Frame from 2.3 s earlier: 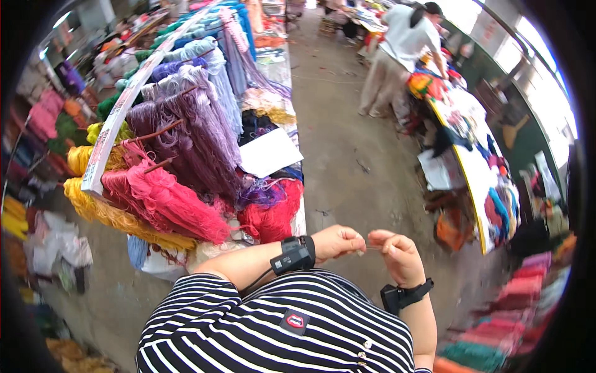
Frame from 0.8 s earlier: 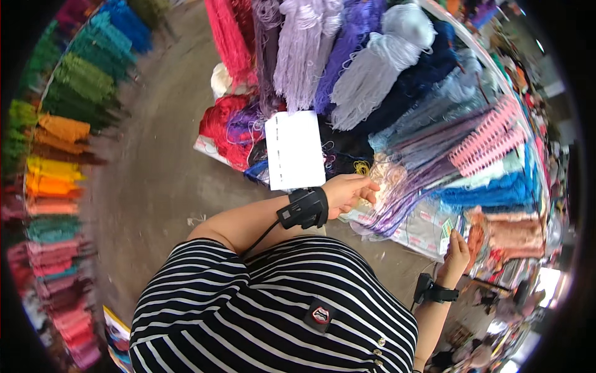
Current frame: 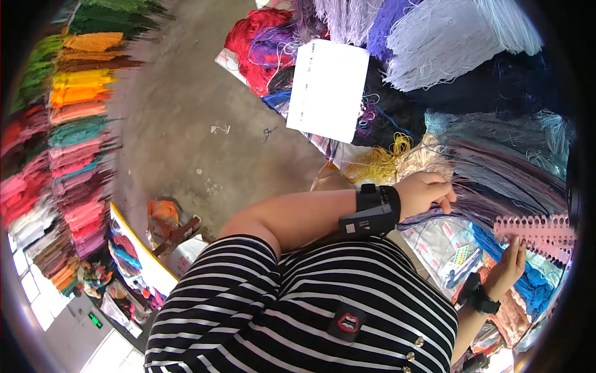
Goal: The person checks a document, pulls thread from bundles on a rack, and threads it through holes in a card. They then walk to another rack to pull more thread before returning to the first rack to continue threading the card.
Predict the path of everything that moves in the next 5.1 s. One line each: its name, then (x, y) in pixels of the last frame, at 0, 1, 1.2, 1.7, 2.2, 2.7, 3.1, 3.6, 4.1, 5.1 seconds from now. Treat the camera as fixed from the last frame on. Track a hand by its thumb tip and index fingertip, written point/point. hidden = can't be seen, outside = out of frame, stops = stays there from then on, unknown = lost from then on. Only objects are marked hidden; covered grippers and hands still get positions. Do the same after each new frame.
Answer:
pink perforated thread card: (533, 227) (534, 242) (539, 252) (549, 277) (555, 231) (565, 221) (561, 213) (567, 197) hidden (571, 214)
pale thread strand: hidden hidden hidden hidden hidden (524, 197) (529, 195) (542, 187) (561, 192) (563, 197)
left hand: (450, 185)/(453, 199) (514, 255)/(516, 251) (514, 267)/(519, 259) (526, 274)/(528, 268) (520, 231)/(521, 226) (523, 208)/(526, 200) (527, 203)/(530, 193) (541, 191)/(543, 179) (560, 205)/(563, 196) (559, 209)/(565, 191)
right hand: (519, 240)/(512, 248) (497, 280)/(496, 277) (491, 288)/(493, 281) (502, 295)/(493, 298) (509, 253)/(501, 257) (521, 239)/(512, 246) (514, 236)/(504, 241) (525, 230)/(522, 220) (544, 244)/(547, 235) (548, 246)/(548, 236)

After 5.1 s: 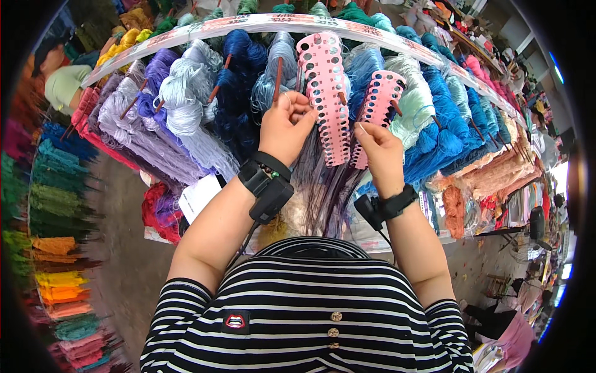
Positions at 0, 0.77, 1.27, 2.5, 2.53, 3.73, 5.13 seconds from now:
pink perforated thread card: (328, 97) (328, 95) (328, 93) (331, 93) (329, 92) (355, 120) (326, 95)
pale thread strand: (308, 108) (319, 113) (313, 103) (338, 137) (334, 143) (264, 165) (320, 131)
left hand: (316, 114)/(307, 103) (316, 117)/(311, 94) (315, 115)/(310, 93) (333, 149)/(334, 111) (332, 151)/(334, 113) (214, 220)/(217, 215) (312, 138)/(313, 131)
right hand: (359, 129)/(358, 126) (330, 113)/(329, 118) (334, 114)/(334, 122) (355, 145)/(351, 135) (355, 139)/(352, 131) (377, 105)/(378, 99) (364, 147)/(360, 138)

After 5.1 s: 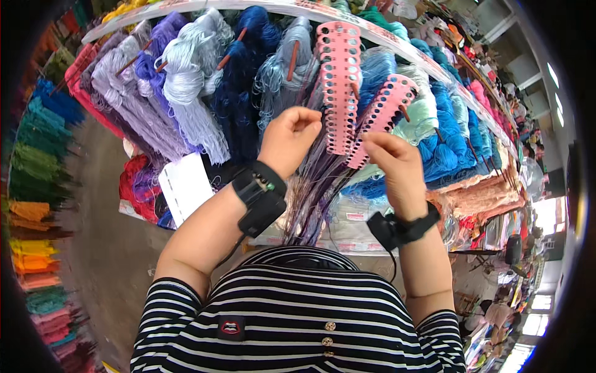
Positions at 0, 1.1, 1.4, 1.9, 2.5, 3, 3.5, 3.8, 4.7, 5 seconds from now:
pale thread strand: (328, 121) (337, 112) (338, 113) (346, 112) hidden hidden (345, 112) stops
left hand: (317, 128)/(319, 121) (330, 114)/(323, 83) (333, 112)/(326, 83) (329, 111)/(325, 87) (317, 108)/(311, 84) (322, 111)/(316, 85) (325, 110)/(320, 86) (329, 113)/(320, 87) (329, 113)/(320, 85) (330, 111)/(323, 81)
right hand: (371, 144)/(368, 136) (348, 111)/(348, 119) (347, 108)/(348, 117) (346, 116)/(346, 114) (367, 254)/(364, 247) (339, 186)/(337, 165) (346, 117)/(348, 108) stops

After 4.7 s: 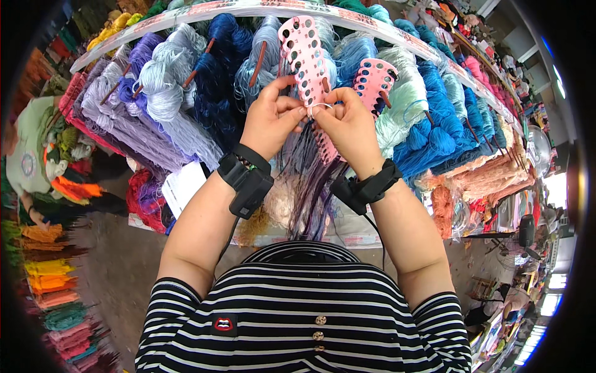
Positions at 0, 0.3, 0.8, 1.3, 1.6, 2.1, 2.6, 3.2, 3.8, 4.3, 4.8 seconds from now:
pink perforated thread card: (312, 86) (311, 85) (312, 84) (311, 85) (314, 83) (314, 83) (314, 83) (307, 85) (311, 88) (314, 84) (324, 123)
pale thread strand: (317, 106) (319, 104) (317, 107) (313, 112) (320, 118) (322, 126) (312, 141) (216, 137) hidden hidden hidden
left hand: (304, 111)/(293, 83) (304, 108)/(294, 79) (303, 109)/(293, 83) (298, 110)/(288, 84) (290, 123)/(279, 100) (297, 128)/(290, 100) (308, 151)/(312, 116) (141, 175)/(153, 160) (216, 279)/(210, 278) (218, 268)/(220, 265) (185, 234)/(188, 235)
right hand: (318, 110)/(326, 104) (318, 110)/(325, 102) (316, 111)/(323, 103) (324, 114)/(332, 110) (338, 125)/(339, 120) (340, 140)/(340, 131) (337, 135)/(334, 128) (319, 109)/(325, 115) (324, 106)/(329, 113) (331, 120)/(338, 106) (296, 199)/(298, 193)

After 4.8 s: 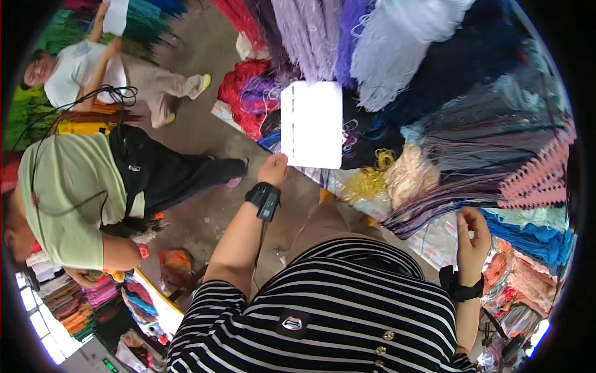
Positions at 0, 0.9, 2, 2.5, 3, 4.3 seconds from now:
left hand: (287, 157)/(287, 158) (290, 139)/(293, 138) (149, 197)/(145, 154) (208, 132)/(211, 117) (290, 223)/(296, 221) (336, 250)/(337, 253)
right hand: (462, 219)/(464, 212) (390, 219)/(389, 215) (386, 213)/(387, 207) (385, 210)/(386, 206) (382, 213)/(384, 208) (340, 249)/(341, 233)

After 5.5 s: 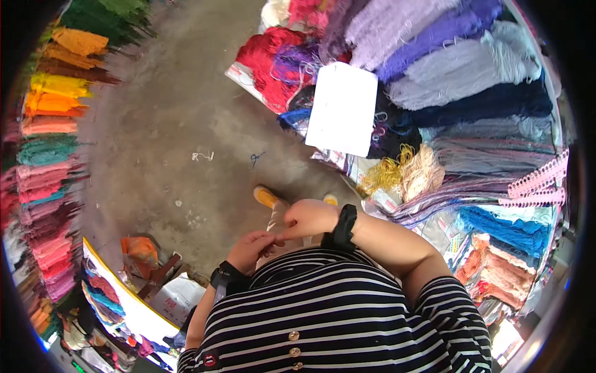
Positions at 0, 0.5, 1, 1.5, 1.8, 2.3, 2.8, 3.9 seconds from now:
light pink thread skein: hidden hidden (55, 277) (55, 277) (55, 277) (55, 277) (55, 277) (49, 261)
left hand: (271, 237)/(279, 241) (154, 270)/(157, 264) (97, 240)/(98, 235) (76, 241)/(78, 238) (57, 236)/(57, 233) (55, 259)/(55, 257) (64, 290)/(65, 290) (47, 272)/(47, 272)
right hand: (283, 235)/(297, 229) (134, 200)/(140, 203) (69, 150)/(72, 152) (44, 183)/(48, 183) (36, 190)/(39, 188) (37, 230)/(40, 229) (44, 272)/(46, 271) (52, 276)/(52, 271)

